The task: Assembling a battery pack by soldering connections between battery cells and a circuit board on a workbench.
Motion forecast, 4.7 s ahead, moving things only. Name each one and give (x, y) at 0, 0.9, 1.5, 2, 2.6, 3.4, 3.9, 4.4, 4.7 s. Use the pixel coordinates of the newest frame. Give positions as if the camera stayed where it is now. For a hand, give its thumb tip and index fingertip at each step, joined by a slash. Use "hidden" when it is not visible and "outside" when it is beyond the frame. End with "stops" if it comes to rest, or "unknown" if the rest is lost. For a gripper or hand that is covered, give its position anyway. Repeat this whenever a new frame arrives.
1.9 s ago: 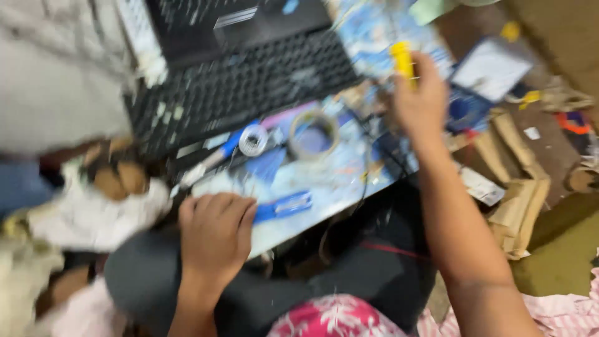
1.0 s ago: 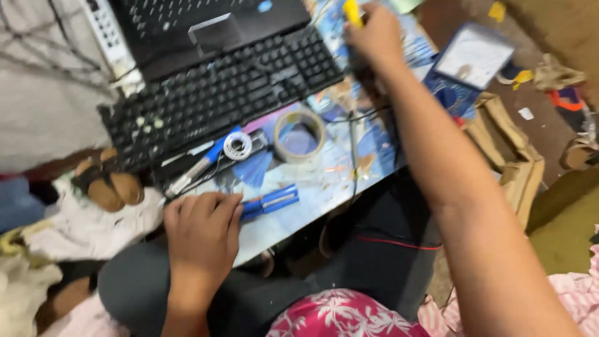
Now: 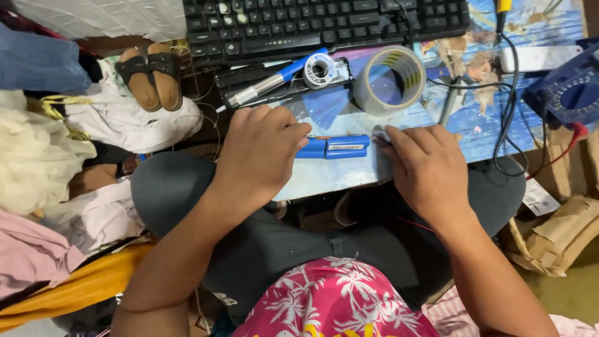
pink tweezers: (382, 139) (357, 174) (362, 184) (345, 180) (348, 180) (349, 173) (350, 170) (350, 163) (349, 164)
right hand: (391, 145)/(387, 130) (363, 190)/(351, 168) (345, 177)/(352, 168) (333, 170)/(339, 164) (334, 170)/(339, 164) (338, 165)/(339, 160) (339, 161)/(340, 155) (338, 155)/(338, 153) (337, 156)/(337, 154)

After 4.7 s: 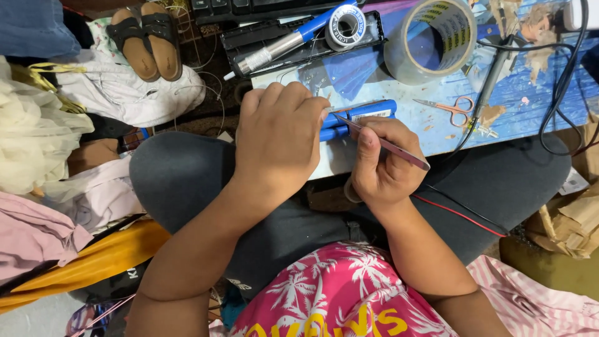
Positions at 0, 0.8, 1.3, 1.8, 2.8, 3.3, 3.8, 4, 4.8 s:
blue battery cell pack: (349, 118) (342, 119) (344, 119) (344, 127) (523, 150) (522, 160) (517, 173) (523, 174) (361, 126)
pink tweezers: (384, 143) (381, 144) (385, 144) (379, 109) outside outside outside outside (394, 115)
left hand: (321, 115)/(326, 111) (311, 106)/(315, 111) (314, 109)/(319, 108) (316, 116)/(324, 99) (474, 71)/(540, 27) (453, 90)/(527, 36) (433, 108)/(482, 73) (422, 118)/(464, 92) (318, 117)/(342, 112)
right hand: (369, 133)/(368, 130) (367, 134)/(367, 131) (369, 134)/(371, 128) (337, 148)/(356, 116) (454, 177)/(585, 114) (449, 177)/(594, 129) (448, 186)/outside (453, 184)/outside (355, 140)/(373, 122)

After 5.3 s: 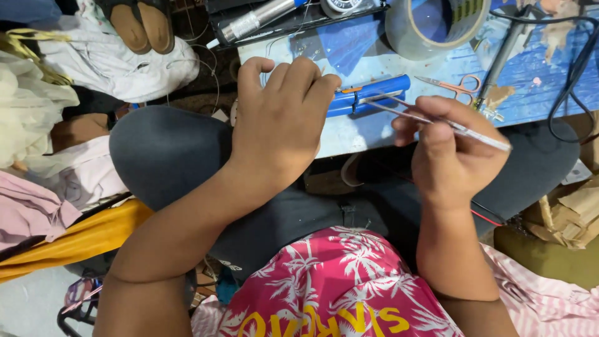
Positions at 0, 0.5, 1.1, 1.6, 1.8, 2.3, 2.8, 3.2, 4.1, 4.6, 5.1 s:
pink tweezers: (440, 122) (414, 105) (406, 99) (404, 97) (404, 97) (402, 97) (401, 97) (401, 97) (401, 95) stops
left hand: (301, 91)/(331, 85) (311, 87)/(330, 88) (311, 86)/(329, 88) (308, 88)/(328, 87) (308, 88)/(329, 86) (308, 89)/(329, 87) (311, 85)/(331, 86) (307, 88)/(330, 86) (317, 84)/(332, 87) stops
right hand: (438, 126)/(423, 104) (411, 91)/(397, 93) (402, 88)/(390, 90) (402, 84)/(389, 90) (403, 85)/(389, 89) (402, 84)/(390, 89) (402, 84)/(391, 89) (402, 84)/(391, 90) (402, 82)/(390, 87) (403, 76)/(391, 85) (403, 76)/(391, 84)

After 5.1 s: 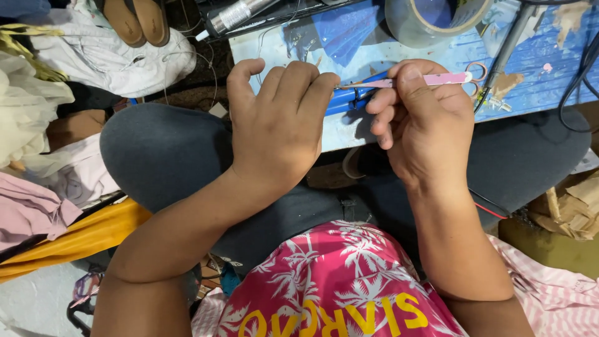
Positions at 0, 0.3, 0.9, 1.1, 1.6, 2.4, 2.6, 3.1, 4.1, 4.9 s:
blue battery cell pack: (356, 95) (357, 94) (356, 88) (357, 88) (354, 81) (351, 80) (351, 79) (353, 79) (354, 79) (349, 76)
pink tweezers: (403, 82) (420, 95) (379, 154) (372, 153) (368, 148) (353, 148) (354, 147) (357, 145) (349, 151) (341, 153)
left hand: (313, 80)/(332, 81) (313, 80)/(331, 80) (306, 84)/(327, 78) (302, 84)/(327, 79) (303, 80)/(323, 73) (304, 78)/(317, 74) stops
right hand: (404, 65)/(392, 75) (426, 81)/(404, 80) (348, 148)/(366, 118) (342, 139)/(358, 121) (345, 123)/(355, 116) (333, 118)/(338, 113) (333, 116)/(338, 112) (337, 115)/(344, 114) (328, 123)/(335, 116) (320, 124)/(329, 116)

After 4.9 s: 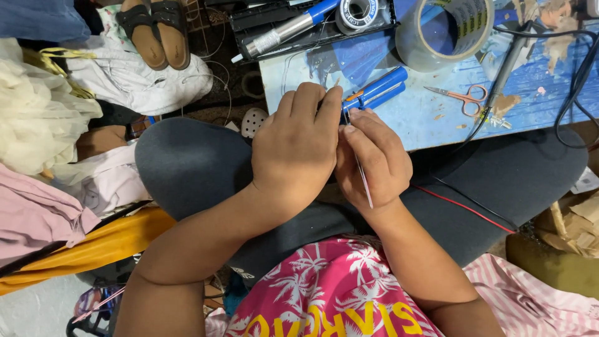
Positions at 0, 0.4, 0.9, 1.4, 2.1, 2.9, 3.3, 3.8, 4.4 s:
right hand: (340, 136)/(348, 129) (340, 136)/(347, 129) (341, 135)/(348, 128) (345, 134)/(352, 128) (348, 130)/(355, 127) (348, 130)/(353, 127) (349, 133)/(351, 129) (351, 132)/(351, 127) (354, 135)/(349, 127)

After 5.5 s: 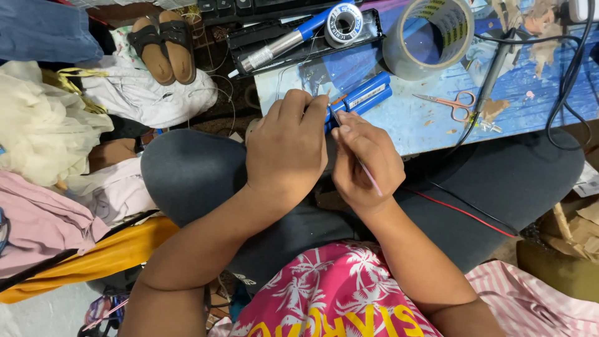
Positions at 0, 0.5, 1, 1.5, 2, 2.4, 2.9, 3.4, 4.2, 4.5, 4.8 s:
pink tweezers: (358, 155) (356, 156) (351, 160) (350, 164) (346, 169) (357, 167) (374, 163) (382, 159) (367, 156) stops
left hand: (323, 107)/(321, 104) (320, 109)/(322, 102) (321, 126)/(325, 100) (318, 124)/(325, 100) (319, 125)/(325, 101) (315, 125)/(324, 101) (323, 125)/(327, 108) (329, 122)/(327, 109) (325, 120)/(325, 110) stops
right hand: (341, 132)/(342, 132) (339, 133)/(344, 130) (334, 137)/(341, 132) (330, 143)/(339, 135) (327, 147)/(335, 135) (341, 140)/(346, 138) (354, 144)/(358, 139) (355, 133)/(364, 136) (348, 131)/(350, 133) stops

